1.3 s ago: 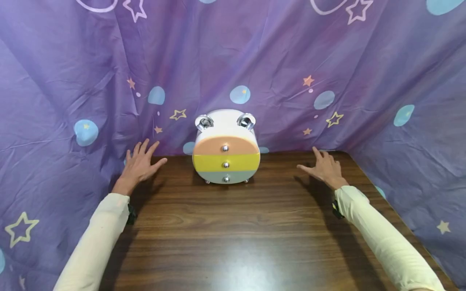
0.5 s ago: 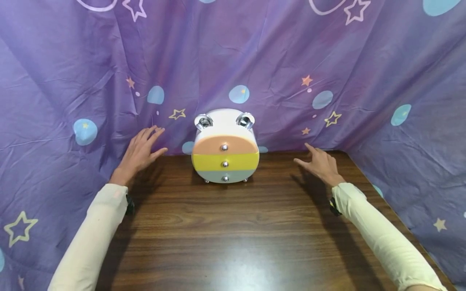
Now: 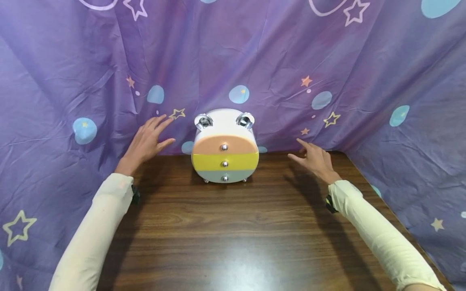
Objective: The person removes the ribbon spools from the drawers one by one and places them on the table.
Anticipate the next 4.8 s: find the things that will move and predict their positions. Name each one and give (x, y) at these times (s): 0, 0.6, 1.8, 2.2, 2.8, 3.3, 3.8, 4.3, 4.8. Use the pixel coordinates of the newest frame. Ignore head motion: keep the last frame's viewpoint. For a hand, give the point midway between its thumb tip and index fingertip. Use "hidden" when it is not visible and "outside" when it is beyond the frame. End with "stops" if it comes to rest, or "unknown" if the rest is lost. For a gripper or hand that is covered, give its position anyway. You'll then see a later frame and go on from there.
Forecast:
peach drawer with silver knob: (224, 146) (224, 146) (224, 146) (224, 146) (224, 146) (223, 146) (223, 147) (224, 152) (224, 159)
left hand: (182, 130) (195, 123) (208, 122) stops
right hand: (298, 148) (286, 141) (257, 138) (244, 144) (235, 148) (233, 148) (232, 148) (233, 154) (234, 163)

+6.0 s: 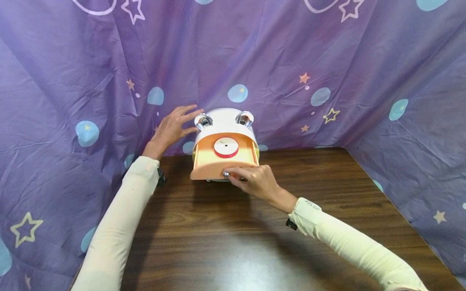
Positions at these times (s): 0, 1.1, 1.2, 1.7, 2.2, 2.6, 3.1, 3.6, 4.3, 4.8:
red ribbon spool with white sides: (226, 147) (226, 147) (226, 147) (226, 147) (226, 147) (224, 147) (225, 147) (225, 149) (232, 145) (261, 130)
right hand: (235, 174) (234, 175) (234, 175) (240, 152) (236, 142) (233, 147) (234, 150) (234, 150) (241, 145) (268, 132)

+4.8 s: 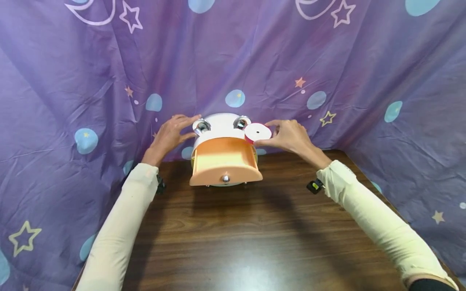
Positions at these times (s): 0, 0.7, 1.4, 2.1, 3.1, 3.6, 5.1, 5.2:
red ribbon spool with white sides: (258, 133) (286, 143) (293, 166) (291, 172) stops
right hand: (266, 135) (292, 145) (298, 166) (296, 173) (298, 170) (291, 158) (246, 155) (243, 158)

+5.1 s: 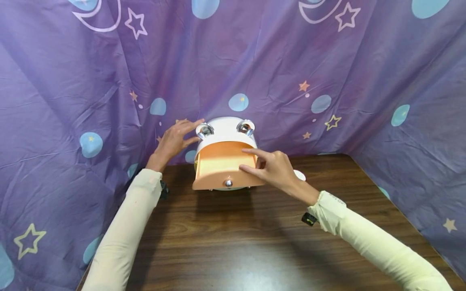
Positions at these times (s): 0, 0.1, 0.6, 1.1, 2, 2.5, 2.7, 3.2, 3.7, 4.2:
peach drawer with silver knob: (228, 179) (228, 179) (228, 179) (226, 179) (226, 175) (226, 165) (226, 163) (226, 158) (225, 155) (225, 154)
right hand: (249, 159) (246, 162) (237, 179) (236, 186) (236, 180) (235, 169) (235, 166) (234, 160) (234, 157) (234, 155)

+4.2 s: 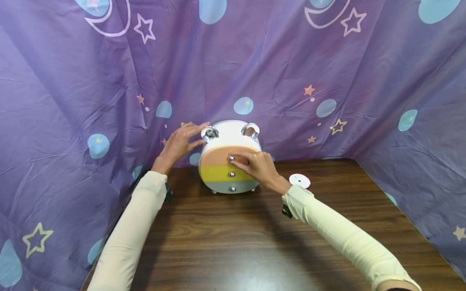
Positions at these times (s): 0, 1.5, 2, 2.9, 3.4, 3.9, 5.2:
yellow drawer with silver knob: (231, 174) (231, 174) (231, 174) (230, 174) (231, 174) (232, 179) (232, 199)
right hand: (239, 158) (245, 169) (240, 174) (239, 174) (240, 175) (239, 180) (243, 199)

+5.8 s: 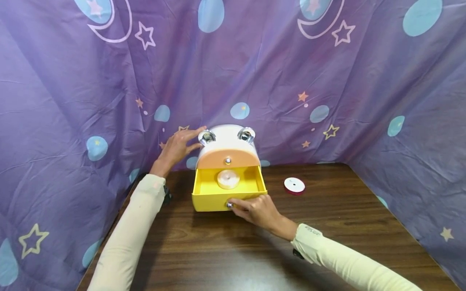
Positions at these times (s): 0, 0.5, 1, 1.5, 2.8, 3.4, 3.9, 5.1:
right hand: (238, 204) (238, 204) (238, 206) (238, 208) (236, 208) (239, 177) (241, 185) (240, 188)

